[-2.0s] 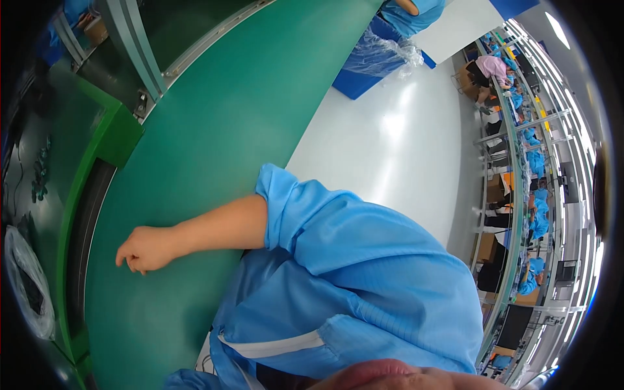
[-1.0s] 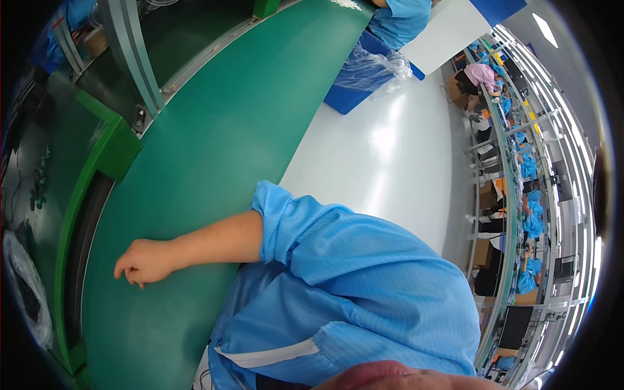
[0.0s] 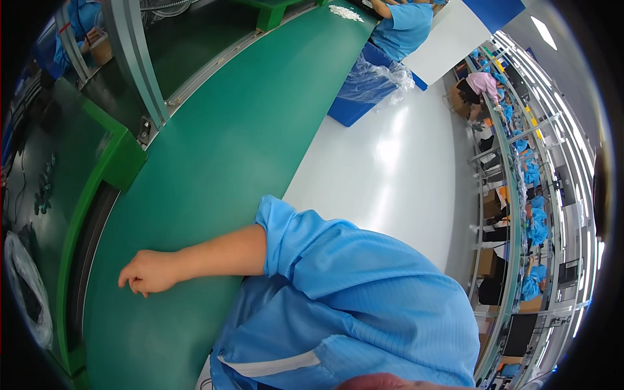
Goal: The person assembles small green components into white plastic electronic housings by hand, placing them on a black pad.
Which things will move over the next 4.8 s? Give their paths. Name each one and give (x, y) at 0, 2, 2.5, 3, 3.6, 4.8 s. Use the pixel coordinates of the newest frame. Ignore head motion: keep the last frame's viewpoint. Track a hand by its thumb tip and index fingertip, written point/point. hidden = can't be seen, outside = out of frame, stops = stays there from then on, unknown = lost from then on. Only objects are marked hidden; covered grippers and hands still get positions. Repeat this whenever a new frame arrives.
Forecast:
right hand: (139, 285)/(127, 287) (137, 314)/(126, 310) (136, 315)/(124, 309) (145, 316)/(130, 314) (147, 307)/(133, 307) (133, 297)/(132, 299)

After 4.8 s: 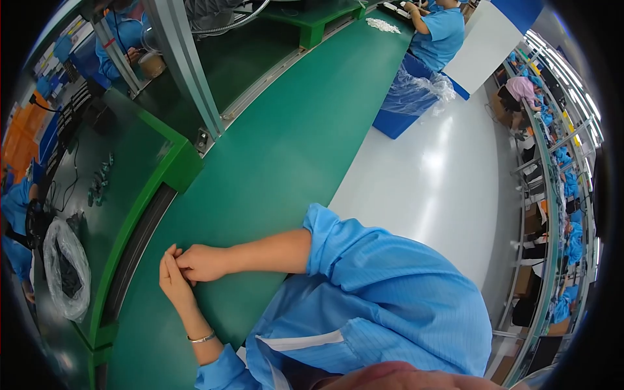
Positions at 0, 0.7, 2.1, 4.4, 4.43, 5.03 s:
left hand: (168, 253)/(173, 245) (167, 258)/(174, 241) (180, 265)/(187, 249) (173, 254)/(167, 242) (173, 255)/(167, 243) (175, 260)/(169, 250)
right hand: (186, 274)/(184, 276) (186, 279)/(162, 271) (199, 282)/(175, 273) (394, 96)/(394, 98) (392, 94)/(392, 98) (388, 87)/(390, 95)

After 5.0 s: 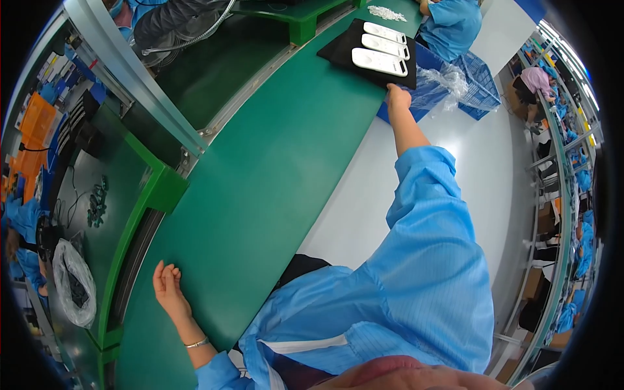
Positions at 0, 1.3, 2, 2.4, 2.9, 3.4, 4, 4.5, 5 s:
black foam pad: (371, 53) (316, 204) (211, 282) stops
black foam pad: hidden (313, 225) (219, 288) stops
white plastic housing: (379, 62) (269, 205) (179, 324) stops
white plastic housing: (385, 46) (333, 188) (188, 292) stops
white plastic housing: (385, 33) (399, 183) (214, 257) stops
small green component: hidden hidden hidden hidden (92, 215) (115, 208) (159, 219) (203, 228) (189, 242)
small green component: hidden hidden hidden hidden hidden hidden (83, 306) (133, 320) (156, 308)
small green component: hidden hidden hidden hidden hidden hidden (77, 316) (121, 327) (148, 320)
left hand: (167, 272)/(162, 261) (199, 255)/(195, 241) (151, 354)/(143, 347) (78, 317)/(75, 314) (81, 292)/(74, 285) (80, 293)/(75, 288) (78, 310)/(73, 303) (126, 324)/(119, 311) (149, 313)/(146, 298)
right hand: (387, 83)/(389, 92) (399, 159)/(388, 155) (215, 173)/(208, 164) (102, 243)/(97, 237) (94, 218)/(92, 209) (117, 208)/(113, 198) (121, 211)/(120, 201) (209, 229)/(205, 222) (196, 234)/(189, 236)

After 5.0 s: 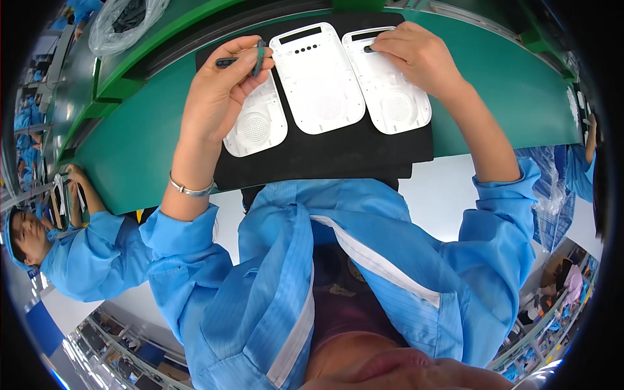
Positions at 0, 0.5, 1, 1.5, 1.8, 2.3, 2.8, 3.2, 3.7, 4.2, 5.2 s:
small green component: (371, 49) hidden hidden hidden hidden hidden hidden hidden hidden hidden (388, 48)
small green component: (259, 58) (292, 62) (318, 58) (316, 45) (303, 45) (316, 46) (318, 47) (314, 47) (321, 46) stops
small green component: (227, 62) (255, 66) (260, 73) (238, 59) (230, 63) (241, 48) (258, 64) (257, 64) (254, 59) stops
left hand: (248, 53)/(257, 40) (282, 64)/(276, 40) (275, 79)/(268, 67) (246, 64)/(241, 53) (236, 69)/(228, 65) (235, 65)/(232, 54) (239, 76)/(241, 66) (237, 81)/(240, 71) (263, 95)/(240, 66) (270, 89)/(249, 59) (220, 99)/(202, 75)
right hand: (390, 52)/(382, 45) (336, 64)/(322, 41) (330, 59)/(322, 52) (330, 44)/(324, 32) (316, 46)/(312, 38) (329, 46)/(319, 40) (332, 49)/(323, 44) (318, 55)/(303, 46) (329, 76)/(320, 47) (334, 70)/(327, 38) (436, 58)/(438, 40)

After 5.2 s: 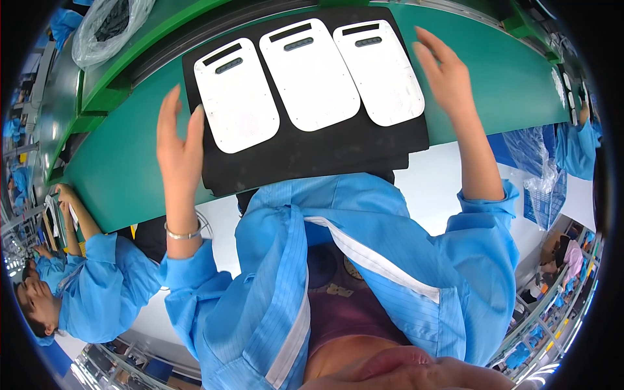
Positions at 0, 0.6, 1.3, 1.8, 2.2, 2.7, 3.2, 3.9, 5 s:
black foam pad: (307, 96) (249, 120) (76, 234) stops
white plastic housing: (236, 96) (166, 131) (65, 232) stops
white plastic housing: (310, 75) (228, 109) (70, 234) stops
white plastic housing: (378, 73) (307, 100) (76, 237) stops
small green component: (368, 42) (300, 56) (148, 132) (148, 132) (148, 132) (148, 132) (148, 132) (148, 132) hidden
small green component: (298, 44) (222, 75) (116, 146) hidden hidden hidden hidden hidden hidden
small green component: (228, 65) (170, 97) hidden hidden hidden hidden hidden hidden hidden
small green component: hidden hidden hidden outside outside (389, 58) (372, 56) (382, 62) hidden
small green component: hidden hidden hidden hidden hidden hidden hidden (103, 13) (225, 57)
left hand: (199, 112)/(179, 89) (138, 178)/(124, 156) (71, 118)/(68, 105) (118, 7)/outside (126, 4)/outside (121, 5)/outside (117, 16)/(115, 4) (111, 10)/(100, 11) (226, 72)/(224, 53)
right hand: (418, 49)/(420, 30) (364, 85)/(357, 78) (189, 112)/(177, 102) outside outside (401, 66)/(397, 56) (390, 62)/(384, 56) (402, 71)/(393, 62) (298, 44)/(305, 35)

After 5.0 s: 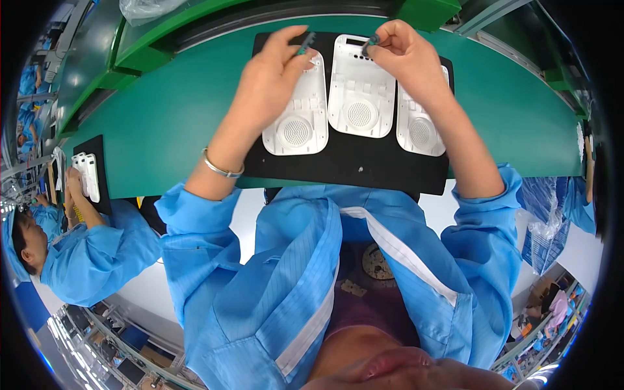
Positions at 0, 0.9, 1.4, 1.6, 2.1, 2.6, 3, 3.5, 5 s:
small green component: (370, 46) (358, 64) (356, 62) (357, 64) (355, 62) hidden hidden hidden (357, 57)
small green component: (306, 44) (296, 80) (300, 79) (299, 77) (291, 76) (287, 74) (296, 73) (297, 74) hidden
left hand: (305, 57)/(304, 40) (284, 83)/(285, 77) (283, 88)/(292, 77) (286, 95)/(292, 78) (291, 99)/(284, 71) (276, 75)/(281, 60) (277, 87)/(272, 68) (282, 89)/(280, 70) (352, 82)/(348, 52)
right hand: (370, 51)/(376, 46) (375, 69)/(367, 61) (374, 69)/(365, 61) (375, 74)/(367, 64) (364, 86)/(364, 63) (308, 86)/(299, 70) (315, 73)/(305, 68) (318, 83)/(310, 76) (418, 97)/(420, 75)

